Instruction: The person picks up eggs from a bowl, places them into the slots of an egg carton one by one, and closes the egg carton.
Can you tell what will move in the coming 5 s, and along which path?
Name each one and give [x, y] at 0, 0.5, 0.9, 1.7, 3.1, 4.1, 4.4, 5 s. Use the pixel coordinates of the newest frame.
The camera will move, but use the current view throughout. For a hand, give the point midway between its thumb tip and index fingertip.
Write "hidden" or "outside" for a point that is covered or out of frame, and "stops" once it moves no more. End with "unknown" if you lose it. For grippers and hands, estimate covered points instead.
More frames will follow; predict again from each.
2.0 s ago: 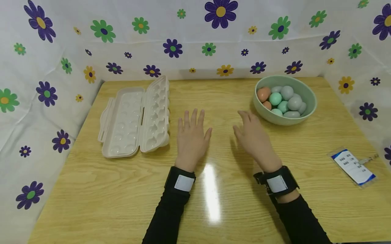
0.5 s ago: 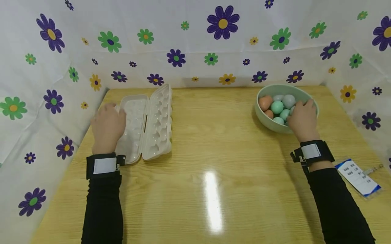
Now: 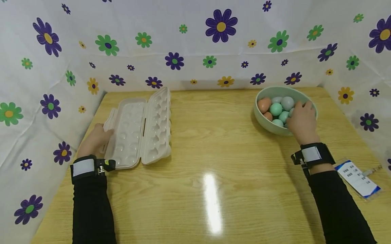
white plastic egg carton: [141, 129] [153, 132] [177, 136] [213, 153] [220, 159] stops
grey egg: [292, 112] [292, 112] [292, 112] [293, 111] [229, 117] [222, 123] stops
left hand: [108, 127] [121, 124] [141, 119] [176, 127] [183, 129] stops
right hand: [282, 113] [281, 112] [281, 113] [281, 114] [218, 118] [214, 123] [215, 123] [241, 105]

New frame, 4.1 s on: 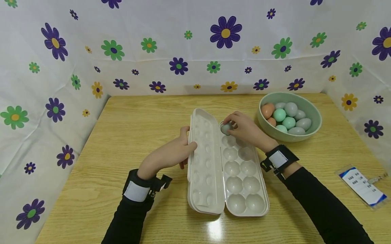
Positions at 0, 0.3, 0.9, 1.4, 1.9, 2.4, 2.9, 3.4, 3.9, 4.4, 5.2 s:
grey egg: [291, 109] [291, 109] [291, 109] [289, 107] [288, 112] [288, 111] [292, 109] [289, 107] [275, 107] [260, 112] [240, 126]
right hand: [218, 128] [218, 127] [245, 110] [275, 106] [274, 113] [275, 113] [277, 111] [274, 109] [258, 109] [246, 114] [229, 126]

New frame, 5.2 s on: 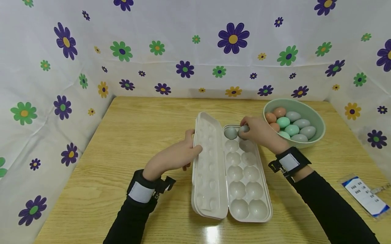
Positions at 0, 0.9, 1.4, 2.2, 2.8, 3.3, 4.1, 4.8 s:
right hand: [233, 130] [233, 130] [233, 129] [256, 117] [276, 126] [274, 128] [274, 125] [274, 121]

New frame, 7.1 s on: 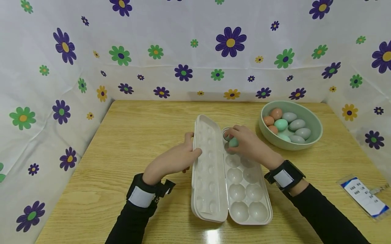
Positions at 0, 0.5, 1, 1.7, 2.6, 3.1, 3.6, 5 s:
mint green egg: [284, 138] [284, 138] [284, 138] [284, 138] [284, 138] [284, 138] hidden [283, 129]
right hand: [218, 143] [217, 146] [221, 146] [223, 145] [260, 126] [269, 133] unknown

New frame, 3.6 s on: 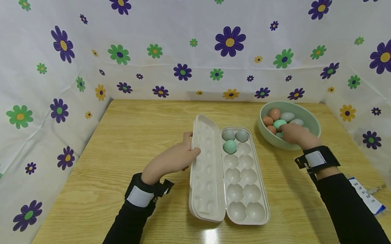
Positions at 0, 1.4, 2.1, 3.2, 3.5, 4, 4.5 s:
mint green egg: hidden [282, 129] [282, 126] [247, 142] [244, 146] stops

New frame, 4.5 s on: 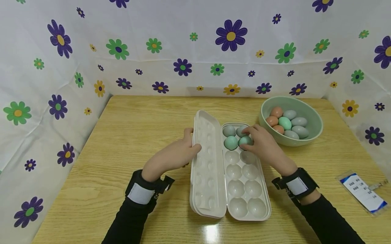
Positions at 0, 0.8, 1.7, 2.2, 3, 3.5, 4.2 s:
right hand: [233, 139] [248, 121] [270, 119] [271, 120] [271, 121] [271, 121] [270, 118]

